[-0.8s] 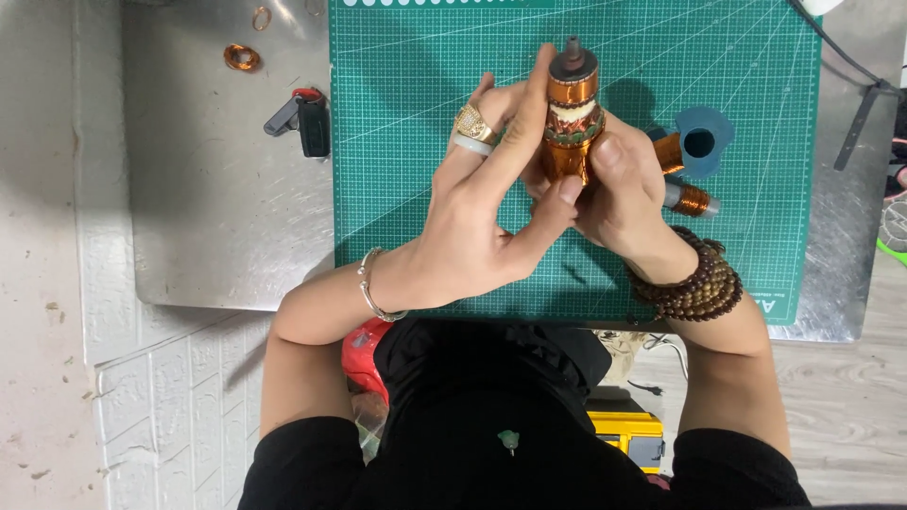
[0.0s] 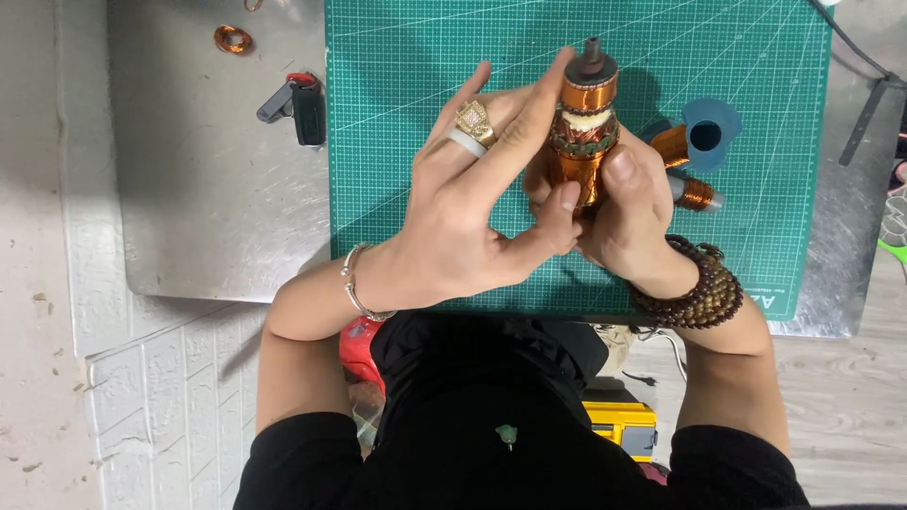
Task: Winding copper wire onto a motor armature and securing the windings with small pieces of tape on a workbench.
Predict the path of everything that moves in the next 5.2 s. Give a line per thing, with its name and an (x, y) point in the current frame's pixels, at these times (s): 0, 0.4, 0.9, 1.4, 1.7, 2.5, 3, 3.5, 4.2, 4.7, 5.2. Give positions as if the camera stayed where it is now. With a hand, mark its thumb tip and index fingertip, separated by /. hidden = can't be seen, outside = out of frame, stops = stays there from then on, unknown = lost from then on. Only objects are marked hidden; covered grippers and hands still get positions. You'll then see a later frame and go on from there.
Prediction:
left hand: (575, 182)/(563, 76) (554, 178)/(550, 103) (559, 175)/(534, 99) (552, 156)/(535, 103) (562, 160)/(552, 154) (564, 160)/(555, 147) (556, 145)/(552, 136) (557, 146)/(552, 142) (560, 140)/(551, 130) (553, 141)/(528, 77) (536, 138)/(543, 16)
right hand: (613, 156)/(550, 177) (597, 180)/(544, 152) (580, 178)/(544, 162) (587, 159)/(539, 139) (589, 148)/(546, 143) (590, 142)/(569, 161) (592, 139)/(548, 153) (583, 148)/(550, 143) (596, 144)/(558, 148) (602, 144)/(540, 151) (578, 151)/(530, 167)

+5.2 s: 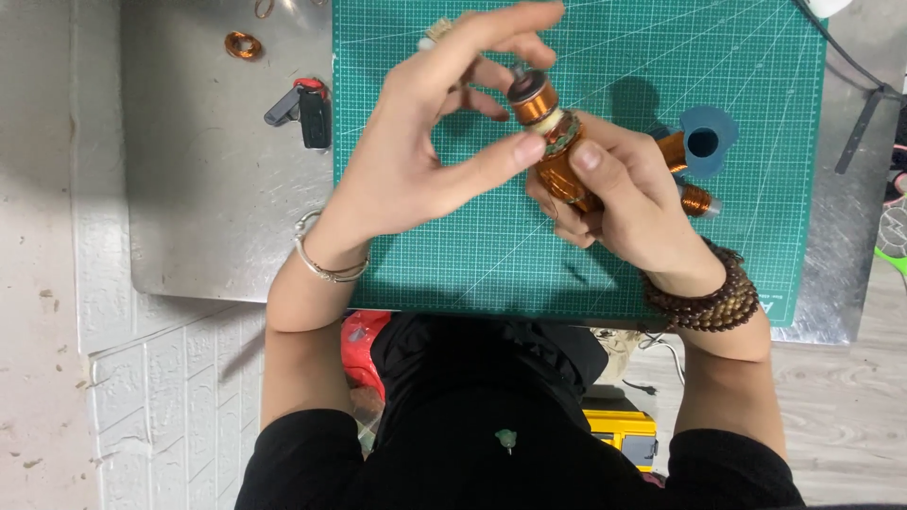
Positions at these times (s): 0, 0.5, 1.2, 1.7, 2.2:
large copper-wound motor armature wrapped in amber tape: (565, 166) (561, 179) (573, 175) (548, 89) (531, 19)
left hand: (539, 139)/(546, 23) (548, 194)/(551, 149) (561, 186)/(581, 148) (525, 107)/(537, 56) (512, 40)/outside
right hand: (579, 152)/(532, 168) (585, 153)/(550, 205) (595, 147)/(584, 180) (701, 77)/(551, 60) (561, 115)/(559, 116)

